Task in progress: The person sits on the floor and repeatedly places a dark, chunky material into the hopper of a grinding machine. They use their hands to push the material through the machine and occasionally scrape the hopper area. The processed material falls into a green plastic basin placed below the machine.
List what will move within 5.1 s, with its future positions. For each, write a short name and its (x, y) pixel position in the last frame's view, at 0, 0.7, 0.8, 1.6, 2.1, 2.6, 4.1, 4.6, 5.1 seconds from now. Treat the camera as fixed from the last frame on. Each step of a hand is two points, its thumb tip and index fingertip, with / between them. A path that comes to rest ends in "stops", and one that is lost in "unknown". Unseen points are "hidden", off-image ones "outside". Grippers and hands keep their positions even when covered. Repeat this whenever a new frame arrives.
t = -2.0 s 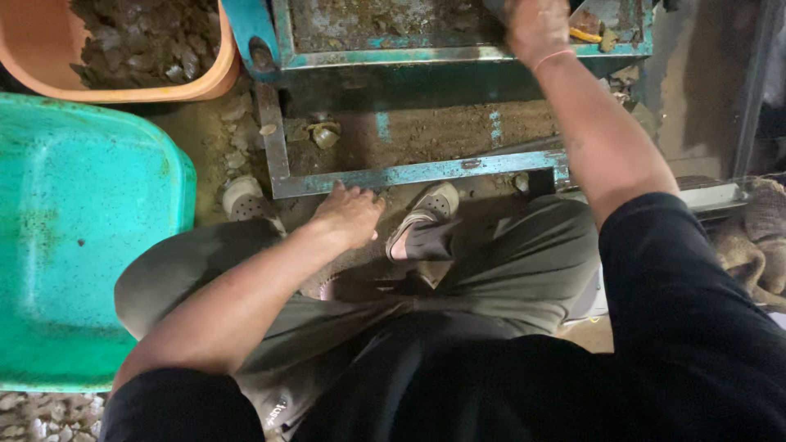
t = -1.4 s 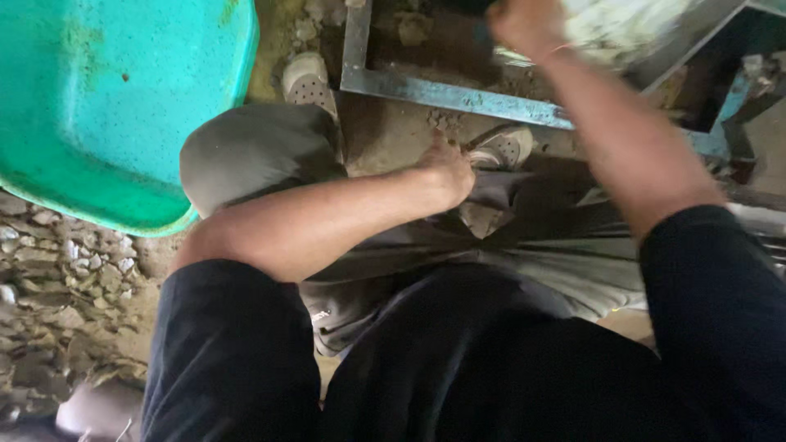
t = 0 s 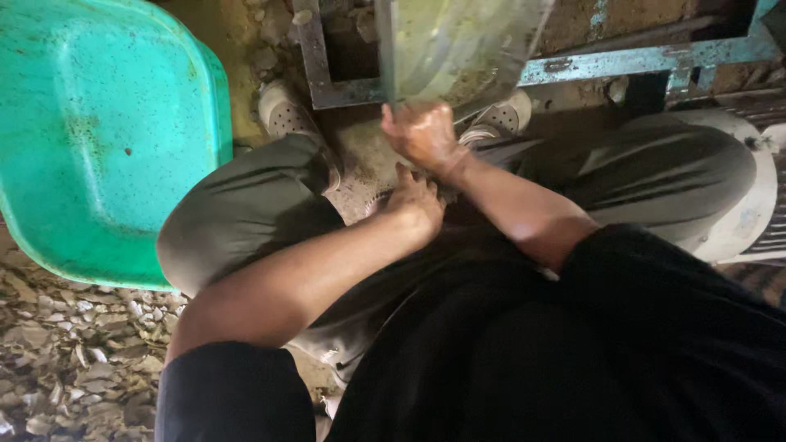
metal scoop tray: (457, 49) (464, 44) (464, 39) (426, 14) stops
left hand: (422, 218)/(436, 195) (438, 210)/(435, 184) (436, 214)/(436, 189) (443, 206)/(451, 185) (435, 202)/(440, 185) (437, 192)/(445, 170) (445, 194)/(450, 174) (442, 200)/(449, 177) (436, 212)/(444, 187)
right hand: (385, 113)/(397, 116) (371, 53)/(384, 60) (370, 52)/(384, 59) outside outside outside unknown

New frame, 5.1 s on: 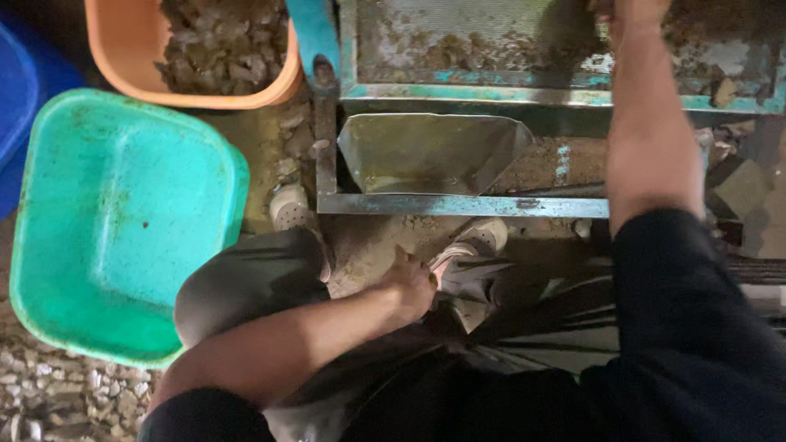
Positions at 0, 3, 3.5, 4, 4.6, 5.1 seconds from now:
reddish-brown wooden brush: (602, 12) (596, 89) (644, 65) (693, 40) outside (363, 37)
left hand: (415, 303)/(424, 280) (424, 286)/(432, 269) (427, 284)/(427, 276) (421, 282)/(429, 260) (408, 284)/(406, 280) (410, 286)/(415, 274)
right hand: outside/(607, 0) (594, 70)/(594, 81) unknown

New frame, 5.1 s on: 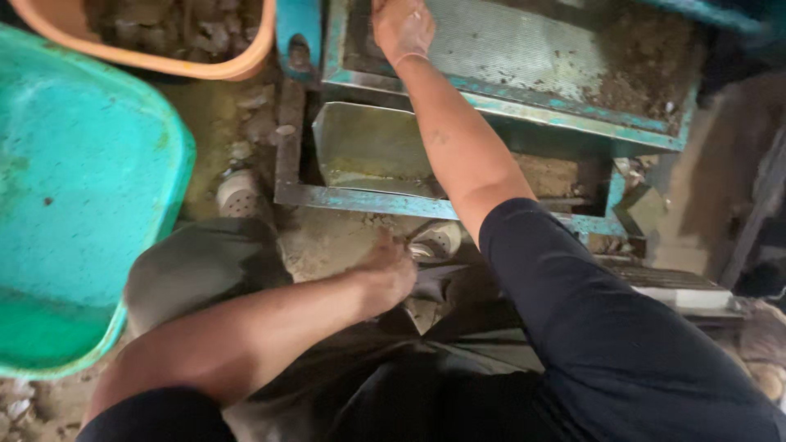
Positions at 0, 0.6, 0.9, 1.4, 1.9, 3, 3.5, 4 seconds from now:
reddish-brown wooden brush: (375, 15) (618, 39) (604, 29) (597, 43) stops
left hand: (395, 281)/(398, 270) (392, 282)/(398, 264) (397, 277)/(401, 261) (407, 265)/(410, 252) (402, 269)/(402, 260) (403, 272)/(404, 259) (406, 276)/(408, 263) (404, 279)/(411, 267)
right hand: outside/(395, 13) (600, 39)/(616, 62) (599, 57)/(621, 64) (489, 46)/(515, 23) (444, 3)/outside unknown

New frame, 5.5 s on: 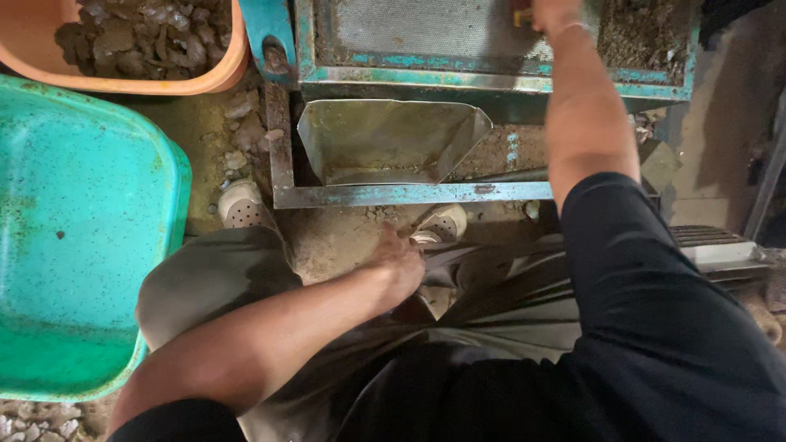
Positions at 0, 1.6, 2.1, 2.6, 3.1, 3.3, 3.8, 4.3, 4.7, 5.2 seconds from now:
reddish-brown wooden brush: (522, 14) (591, 15) stops
left hand: (407, 271)/(408, 261) (407, 277)/(401, 252) (410, 269)/(407, 249) (409, 267)/(414, 255) (376, 246)/(383, 242) (378, 261)/(379, 251) (383, 271)/(388, 260) (377, 275)/(381, 265) (378, 273)/(382, 267) (403, 270)/(410, 257)

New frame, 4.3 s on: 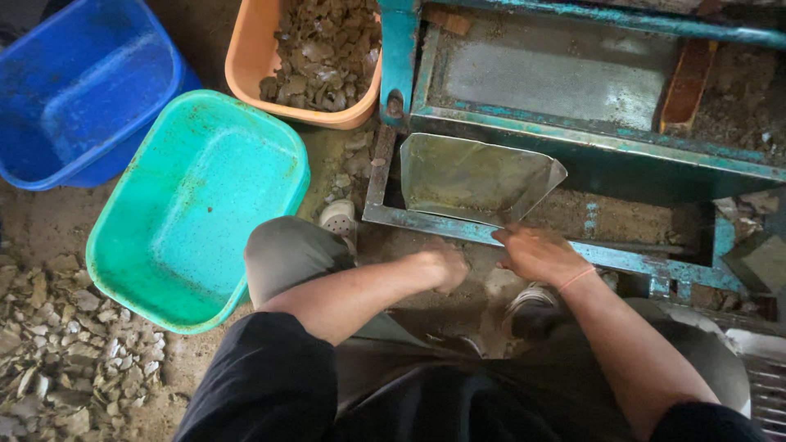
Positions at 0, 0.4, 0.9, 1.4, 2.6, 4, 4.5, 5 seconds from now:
left hand: (440, 283)/(445, 278) (441, 283)/(446, 281) (464, 279)/(473, 273) (465, 273)/(483, 269) (450, 277)/(475, 265) unknown
right hand: (500, 264)/(494, 235) (499, 256)/(493, 227) (521, 212)/(537, 150) (604, 171)/(596, 130) (623, 183)/(604, 142) (528, 184)/(522, 168) (497, 201)/(520, 173) (475, 216)/(499, 177)

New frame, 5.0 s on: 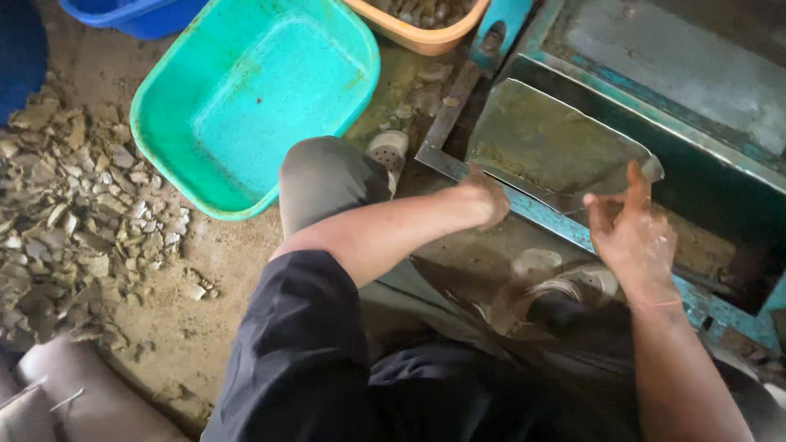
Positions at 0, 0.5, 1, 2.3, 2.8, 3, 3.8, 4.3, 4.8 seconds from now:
left hand: (484, 220)/(487, 218) (486, 239)/(483, 234) (488, 244)/(487, 239) (485, 238)/(487, 237) (488, 238)/(488, 235) (484, 246)/(490, 237) (483, 249)/(489, 232) (482, 243)/(487, 238) (493, 241)/(501, 234)
right hand: (591, 201)/(639, 163) (565, 227)/(593, 208) (548, 231)/(566, 195) (547, 259)/(551, 214) (556, 263)/(553, 208) (556, 265)/(557, 219) (564, 311)/(556, 202) (570, 282)/(578, 218) (572, 292)/(581, 230)

